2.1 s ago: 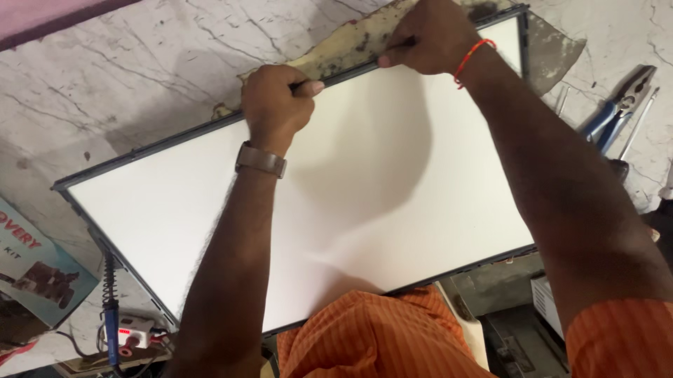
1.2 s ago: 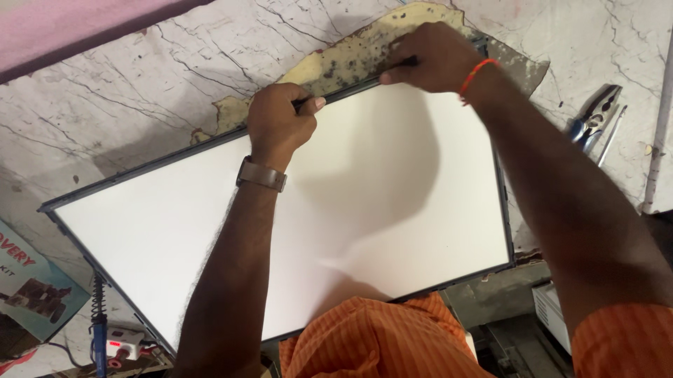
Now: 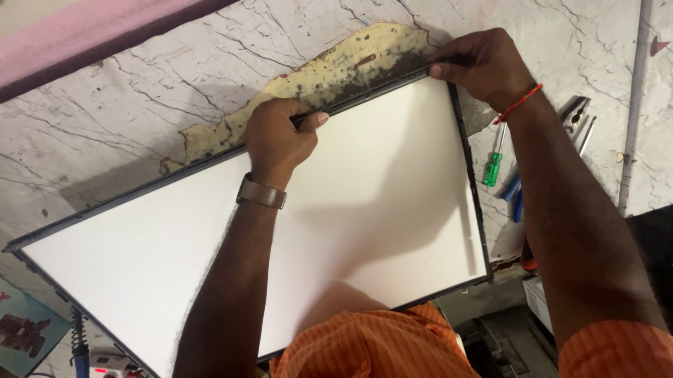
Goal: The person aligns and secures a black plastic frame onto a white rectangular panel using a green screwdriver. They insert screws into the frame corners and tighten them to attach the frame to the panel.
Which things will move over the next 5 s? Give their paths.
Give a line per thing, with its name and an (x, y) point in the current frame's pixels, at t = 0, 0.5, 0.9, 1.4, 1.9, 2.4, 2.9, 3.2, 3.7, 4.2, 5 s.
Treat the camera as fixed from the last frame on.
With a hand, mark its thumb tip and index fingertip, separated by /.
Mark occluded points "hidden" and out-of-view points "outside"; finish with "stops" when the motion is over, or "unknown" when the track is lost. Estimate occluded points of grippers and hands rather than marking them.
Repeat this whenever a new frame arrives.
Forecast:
white panel with black plastic frame: (294, 236) (309, 228) (321, 227) (357, 205) (368, 198) (362, 197) (335, 211) (321, 209) (309, 208) (301, 214) (295, 214)
left hand: (325, 117)/(312, 119) (372, 95)/(368, 86) (375, 97)/(366, 87) (421, 73)/(417, 62) (417, 74)/(416, 62) (416, 77)/(417, 64) (410, 76)/(397, 80) (365, 97)/(350, 98) (368, 102)/(356, 106) (358, 96)/(351, 100) (346, 103)/(336, 106)
right hand: (434, 73)/(435, 59) (446, 74)/(439, 44) (443, 77)/(447, 38) (449, 72)/(460, 60) (447, 75)/(458, 65) (448, 66)/(454, 64) (433, 66)/(435, 60) (427, 70)/(427, 58) (420, 78)/(420, 60) (387, 87)/(384, 79) (378, 95)/(380, 85)

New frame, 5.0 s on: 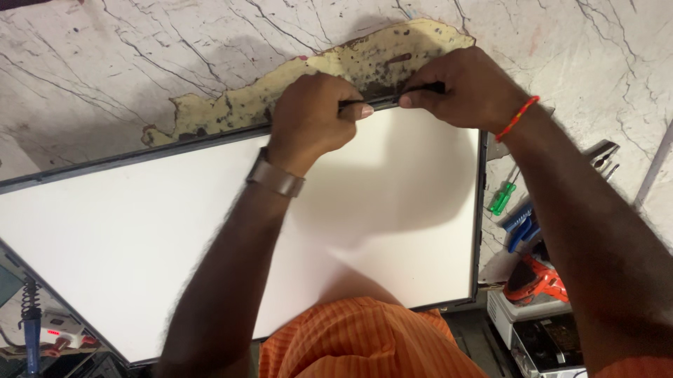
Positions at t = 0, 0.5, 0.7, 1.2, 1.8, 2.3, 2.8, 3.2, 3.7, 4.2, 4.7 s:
white panel with black plastic frame: (289, 229) (293, 229) (294, 228) (304, 231) (308, 234) (297, 229) (275, 234) (305, 249) (295, 242) (302, 247) (228, 330)
left hand: (369, 112)/(356, 112) (343, 114)/(328, 117) (352, 115)/(341, 112) (386, 102)/(380, 107) (390, 104)/(376, 110) (386, 100)/(366, 108) (328, 106)/(311, 114) (283, 138)/(258, 145) (243, 163)/(223, 155) (215, 169)/(199, 164) (29, 297)/(7, 302)
right hand: (405, 105)/(408, 93) (445, 97)/(448, 83) (447, 100)/(451, 84) (464, 85)/(467, 79) (487, 79)/(473, 76) (475, 72)/(468, 72) (468, 60)/(484, 49) (361, 115)/(367, 106) (371, 89)/(373, 84) (345, 118)/(352, 107) (155, 225)/(135, 219)

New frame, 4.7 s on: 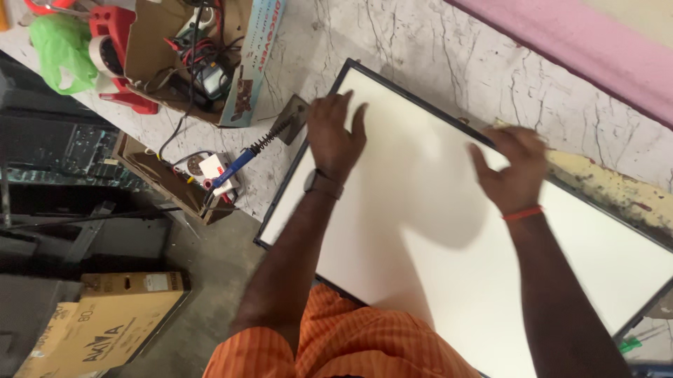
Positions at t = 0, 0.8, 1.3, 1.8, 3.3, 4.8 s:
white panel with black plastic frame: (447, 242) (371, 159) (371, 157) (381, 163) (382, 162) (379, 156)
left hand: (364, 103)/(351, 92) (344, 90)/(341, 75) (351, 92)/(342, 80) (351, 106)/(349, 93) (351, 101)/(348, 95) (353, 99)/(349, 82)
right hand: (473, 146)/(486, 134) (367, 72)/(367, 64) (367, 76)/(368, 67) (368, 77)/(369, 67) (367, 76)/(367, 67) (367, 70)/(369, 63)

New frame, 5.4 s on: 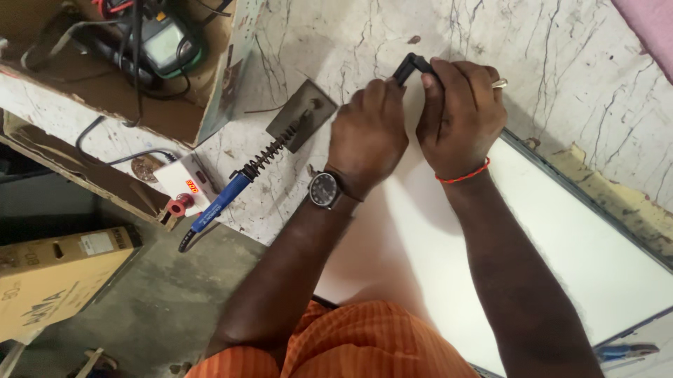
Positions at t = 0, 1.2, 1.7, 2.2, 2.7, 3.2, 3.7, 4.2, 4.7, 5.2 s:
white panel with black plastic frame: (450, 252) (428, 295) (412, 293) (514, 314) (456, 264) (446, 229) (451, 228) (447, 229) (447, 242) (447, 242)
green-handled screwdriver: hidden hidden (631, 329) (633, 372) outside (425, 24) (412, 18) (437, 11) (580, 123) (450, 245)
metal screwdriver shaft: hidden hidden (652, 314) (628, 278) (599, 233) (404, 32) (399, 32) (424, 36) (411, 175) (357, 176)
left hand: (396, 102)/(390, 80) (392, 112)/(390, 89) (369, 83)/(362, 70) (393, 111)/(385, 103) (387, 88)/(386, 79) (384, 87)/(374, 55) (386, 90)/(377, 62) (390, 75)/(372, 60) (379, 202)/(381, 190) (354, 194)/(353, 189)
right hand: (432, 70)/(436, 61) (418, 97)/(423, 71) (465, 311)/(462, 318) (616, 354)/(596, 368) outside (432, 20)/outside (418, 20)/outside (420, 17)/outside (565, 123)/(568, 93) (451, 227)/(468, 220)

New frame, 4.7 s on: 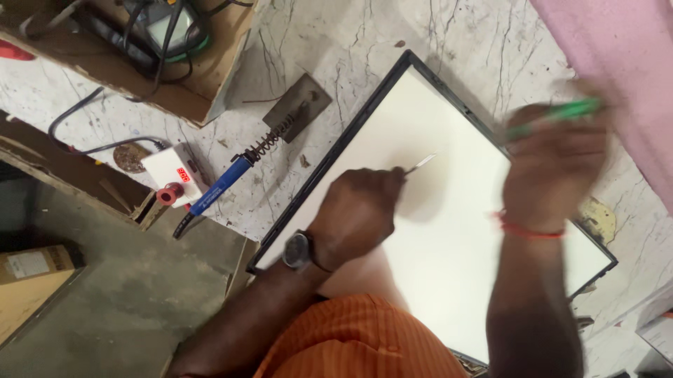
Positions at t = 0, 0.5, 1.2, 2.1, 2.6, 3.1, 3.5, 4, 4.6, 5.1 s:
white panel with black plastic frame: (431, 231) (431, 231) (431, 231) (431, 231) (431, 231) (425, 232) (424, 233) stops
green-handled screwdriver: (557, 114) (480, 199) (468, 190) (445, 214) (479, 158) (405, 84) (392, 80) (340, 44) (347, 40) (354, 37)
metal screwdriver shaft: (415, 166) (385, 162) (395, 177) (396, 188) (431, 141) (385, 84) (380, 82) (364, 71) (365, 69) (356, 63)
left hand: (397, 185)/(399, 175) (397, 170)/(396, 166) (389, 181)/(395, 171) (396, 185)/(405, 188) (394, 169)/(380, 140) (369, 115)/(357, 100) (366, 115)/(358, 101) (360, 109)/(349, 95) (354, 111)/(346, 104) (356, 119)/(348, 104)
right hand: (544, 117)/(544, 98) (465, 196)/(479, 189) (460, 189)/(463, 179) (430, 202)/(437, 195) (476, 148)/(475, 147) (396, 84)/(410, 78) (384, 80)/(394, 67) (352, 59)/(355, 59) (365, 68)/(357, 64) (359, 52)/(349, 50)

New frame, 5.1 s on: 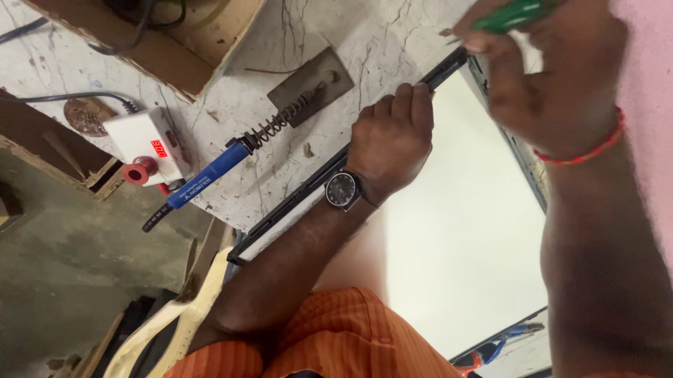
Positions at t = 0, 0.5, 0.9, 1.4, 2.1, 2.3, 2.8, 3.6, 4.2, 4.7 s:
white panel with black plastic frame: (433, 229) (430, 228) (430, 228) (425, 229) (425, 229) (424, 229) (423, 232) (424, 232) (417, 225) (417, 224)
green-handled screwdriver: (510, 15) (513, 58) (496, 9) (530, 68) (496, 91) (517, 67) (504, 63) (500, 63) (492, 53) (501, 46)
metal screwdriver shaft: (459, 40) (468, 58) (470, 41) hidden hidden hidden hidden hidden hidden hidden
left hand: (420, 105)/(417, 85) (418, 108)/(417, 85) (425, 99)/(417, 84) (432, 98)/(421, 88) (439, 95)/(428, 83) (438, 96)/(427, 86) (436, 96)/(430, 86) (429, 102)/(424, 90) (443, 72)/(434, 70) (442, 75)/(428, 74)
right hand: (486, 32)/(480, 27) (495, 56)/(520, 48) (496, 28)/(482, 32) (500, 56)/(510, 54) (470, 69)/(491, 56) (471, 67)/(490, 56) (472, 71)/(475, 63) (471, 66)/(472, 60) (458, 57)/(473, 67) (472, 55)/(476, 66)

